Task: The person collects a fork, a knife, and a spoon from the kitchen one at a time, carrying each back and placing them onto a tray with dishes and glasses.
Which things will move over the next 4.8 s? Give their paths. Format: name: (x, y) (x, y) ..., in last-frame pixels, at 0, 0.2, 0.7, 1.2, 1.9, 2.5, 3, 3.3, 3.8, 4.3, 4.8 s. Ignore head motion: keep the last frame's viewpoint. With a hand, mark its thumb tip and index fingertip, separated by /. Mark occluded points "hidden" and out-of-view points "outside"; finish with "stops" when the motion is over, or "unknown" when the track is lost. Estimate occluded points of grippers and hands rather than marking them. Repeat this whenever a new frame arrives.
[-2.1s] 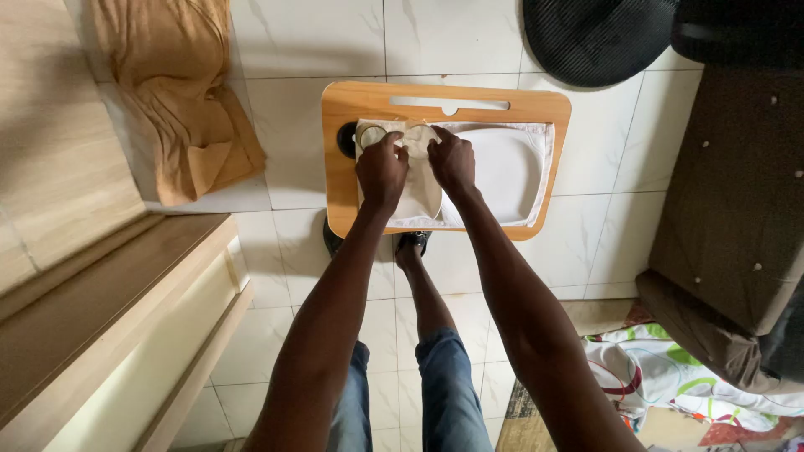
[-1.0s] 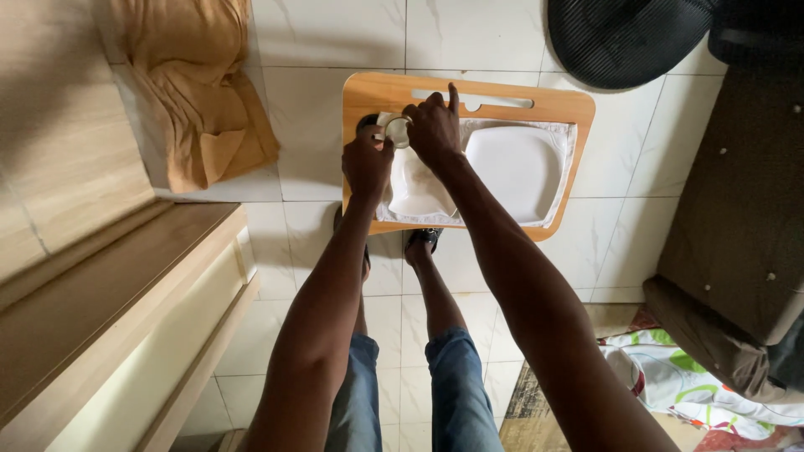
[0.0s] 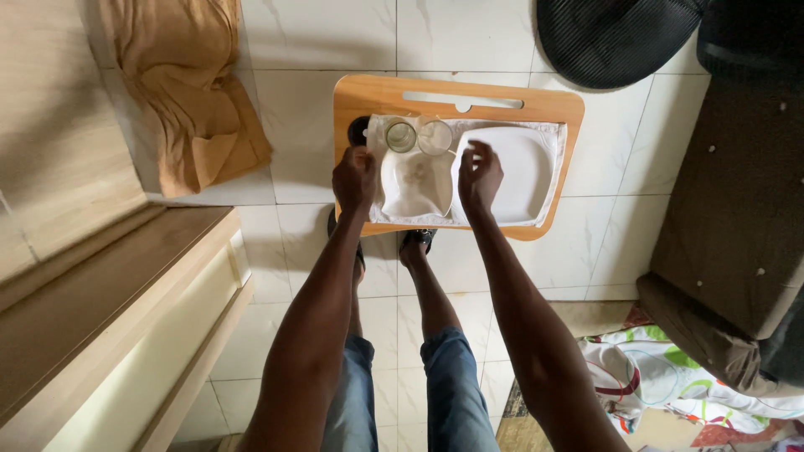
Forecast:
left hand: (371, 154)/(365, 151) (376, 180)/(370, 167) (383, 188)/(377, 174) (329, 165)/(334, 134) unknown
right hand: (466, 152)/(469, 143) (451, 183)/(458, 174) (452, 190)/(456, 178) (531, 190)/(521, 159) unknown

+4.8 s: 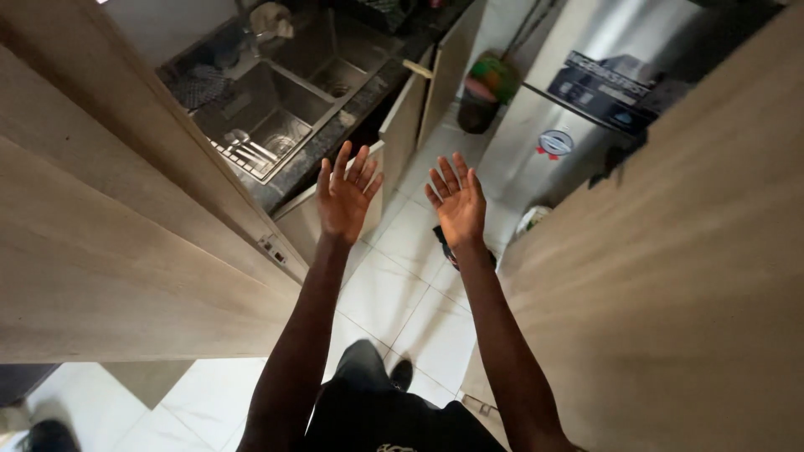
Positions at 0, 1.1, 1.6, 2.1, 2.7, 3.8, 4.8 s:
metal fork: (249, 156) hidden hidden hidden hidden (226, 118) (220, 36)
left hand: (324, 164)/(349, 145) (240, 58)/(256, 46) (202, 71)/(210, 59) (200, 85)/(203, 80) (226, 130)/(225, 136) (237, 132)/(232, 135) (227, 38)/(226, 45)
right hand: (473, 172)/(455, 154) (349, 42)/(332, 39) (303, 24)/(286, 26) (265, 23)/(250, 32) (228, 95)/(227, 102) (206, 111)/(204, 114) (240, 44)/(239, 50)

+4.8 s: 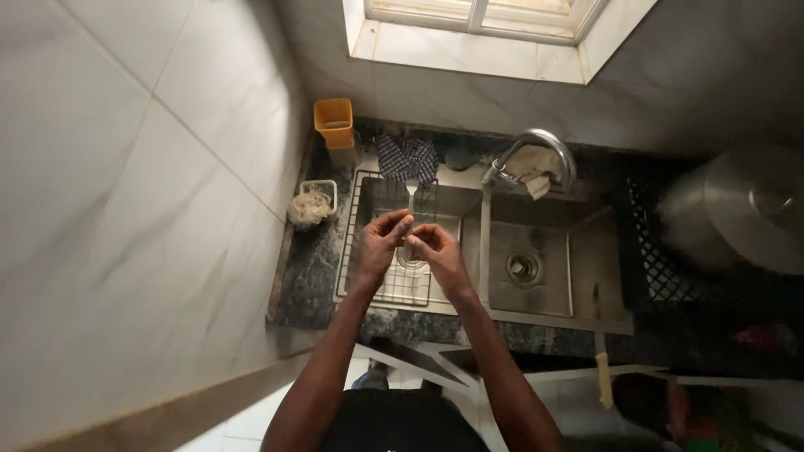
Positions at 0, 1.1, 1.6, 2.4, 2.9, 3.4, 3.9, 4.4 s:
metal fork: (411, 205) (617, 343) outside outside outside outside outside outside
left hand: (408, 221)/(409, 213) (611, 349)/(609, 339) outside outside outside outside outside outside
right hand: (412, 238)/(411, 232) (604, 367)/(607, 357) outside outside outside outside outside outside

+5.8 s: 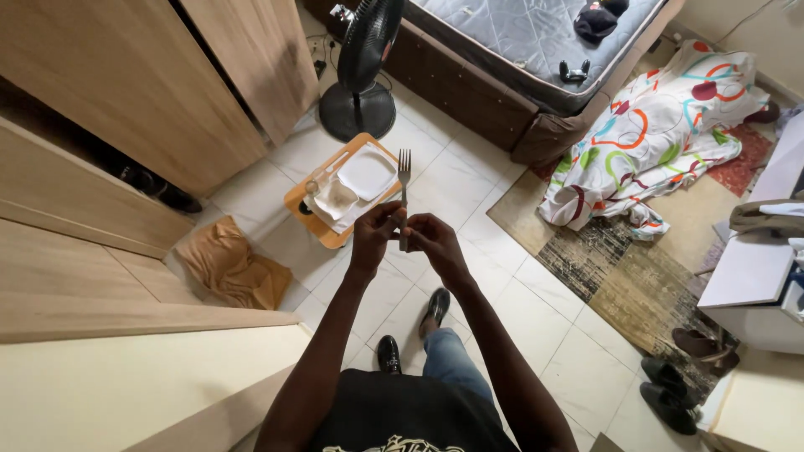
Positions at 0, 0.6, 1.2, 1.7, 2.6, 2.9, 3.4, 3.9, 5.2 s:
metal fork: (403, 198) (431, 97) (419, 65) (394, 67) (390, 146) (389, 153) (384, 155) (383, 155) hidden
left hand: (399, 211)/(404, 204) (428, 107)/(430, 106) (419, 71)/(418, 73) (397, 72)/(394, 73) (396, 151)/(393, 151) (395, 155)/(390, 155) (396, 157)/(390, 155) (396, 160)/(390, 156) (343, 72)/(344, 65)
right hand: (406, 230)/(405, 225) (441, 119)/(437, 122) (428, 77)/(425, 82) (404, 77)/(402, 80) (405, 153)/(402, 154) (400, 160)/(399, 160) (398, 163)/(397, 164) (396, 164)/(396, 165) (390, 38)/(377, 49)

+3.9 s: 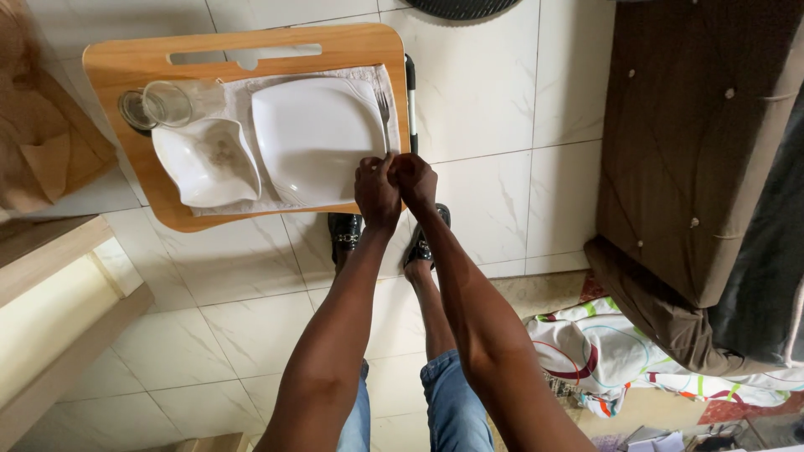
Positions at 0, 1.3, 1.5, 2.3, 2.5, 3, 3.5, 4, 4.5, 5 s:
right hand: (394, 167)/(396, 162) outside/(586, 227) unknown

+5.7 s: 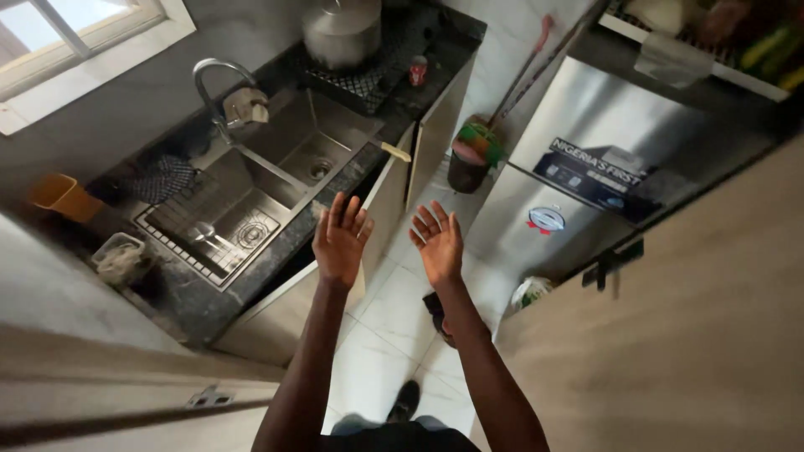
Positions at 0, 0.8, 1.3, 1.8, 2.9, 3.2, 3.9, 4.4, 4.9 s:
kitchen knife with wooden handle: (382, 146) (382, 146) (382, 146) (380, 143) (392, 99) (420, 88) (494, 153) (550, 264) outside
left hand: (323, 214)/(342, 196) (340, 141)/(353, 132) (332, 134)/(341, 136) (348, 127)/(346, 131) (360, 85)/(369, 93) (406, 98)/(413, 103) (466, 167)/(476, 165) (503, 262)/(515, 269) (494, 438)/outside
right hand: (455, 218)/(435, 205) (442, 137)/(426, 132) (406, 134)/(405, 136) (404, 148)/(413, 154) (405, 115)/(402, 117) (421, 114)/(423, 116) (459, 175)/(472, 176) (491, 267)/(509, 272) (478, 430)/(494, 450)

